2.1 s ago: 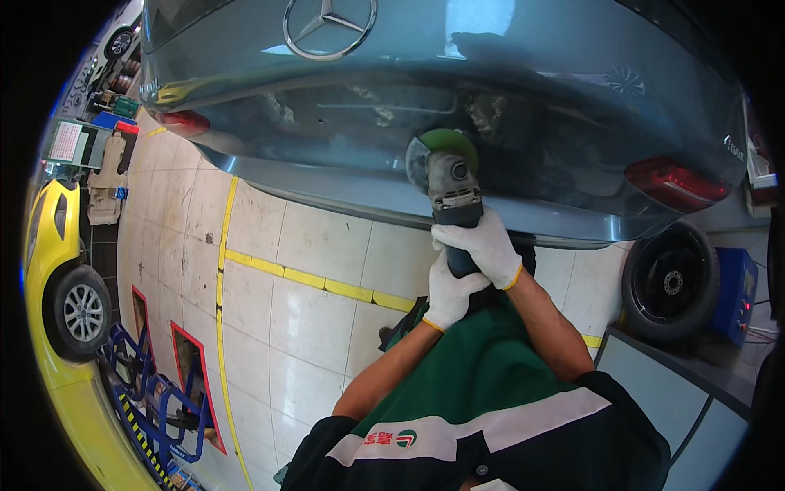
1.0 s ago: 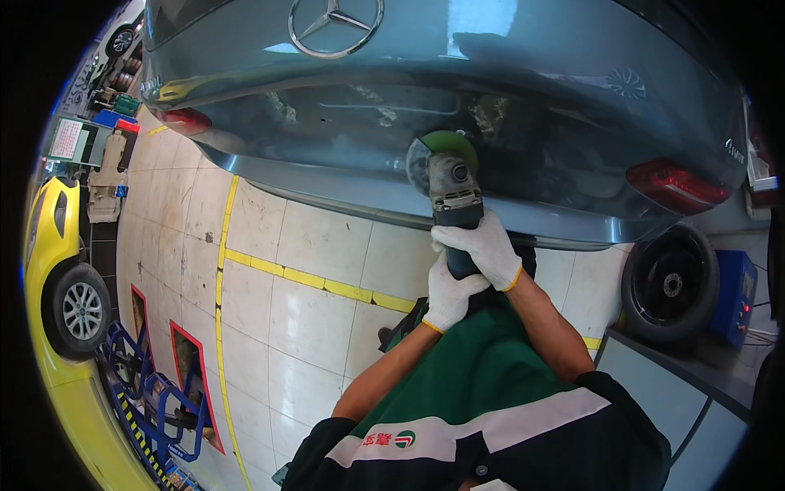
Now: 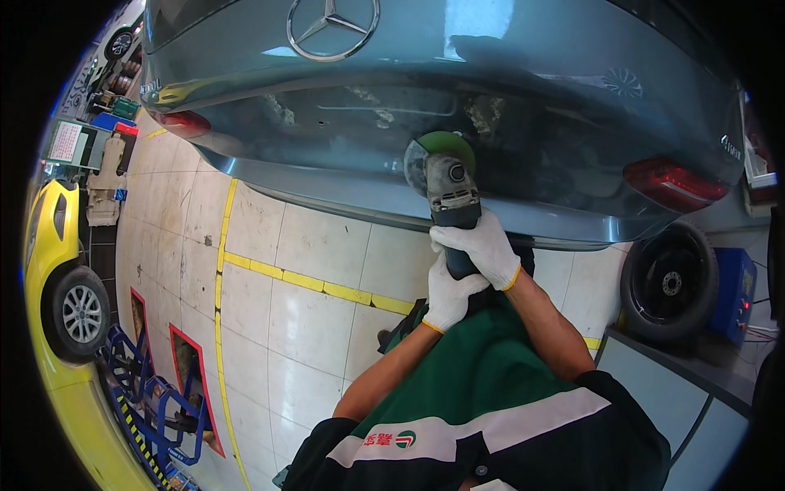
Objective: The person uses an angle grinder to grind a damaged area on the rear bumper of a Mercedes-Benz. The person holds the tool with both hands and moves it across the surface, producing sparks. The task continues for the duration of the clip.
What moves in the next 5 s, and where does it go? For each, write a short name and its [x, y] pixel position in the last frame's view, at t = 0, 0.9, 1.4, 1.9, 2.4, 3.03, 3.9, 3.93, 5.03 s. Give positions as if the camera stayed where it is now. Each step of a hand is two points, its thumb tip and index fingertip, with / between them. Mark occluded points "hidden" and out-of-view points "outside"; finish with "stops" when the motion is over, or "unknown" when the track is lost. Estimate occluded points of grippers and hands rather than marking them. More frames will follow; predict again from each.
angle grinder with green disc: [451, 193] [451, 192] [453, 192] [453, 192] [404, 252] [385, 273] [449, 203] [449, 202] [447, 193]
left hand: [487, 275]/[470, 249] [487, 275]/[471, 248] [487, 274]/[469, 248] [486, 272]/[471, 250] [466, 323]/[449, 290] [460, 329]/[446, 302] [484, 288]/[469, 261] [483, 287]/[469, 260] [482, 276]/[468, 251]
right hand: [436, 231]/[441, 225] [436, 231]/[440, 227] [435, 234]/[440, 224] [437, 232]/[440, 230] [403, 301]/[411, 261] [389, 322]/[393, 280] [435, 244]/[441, 236] [434, 244]/[440, 234] [433, 233]/[436, 220]

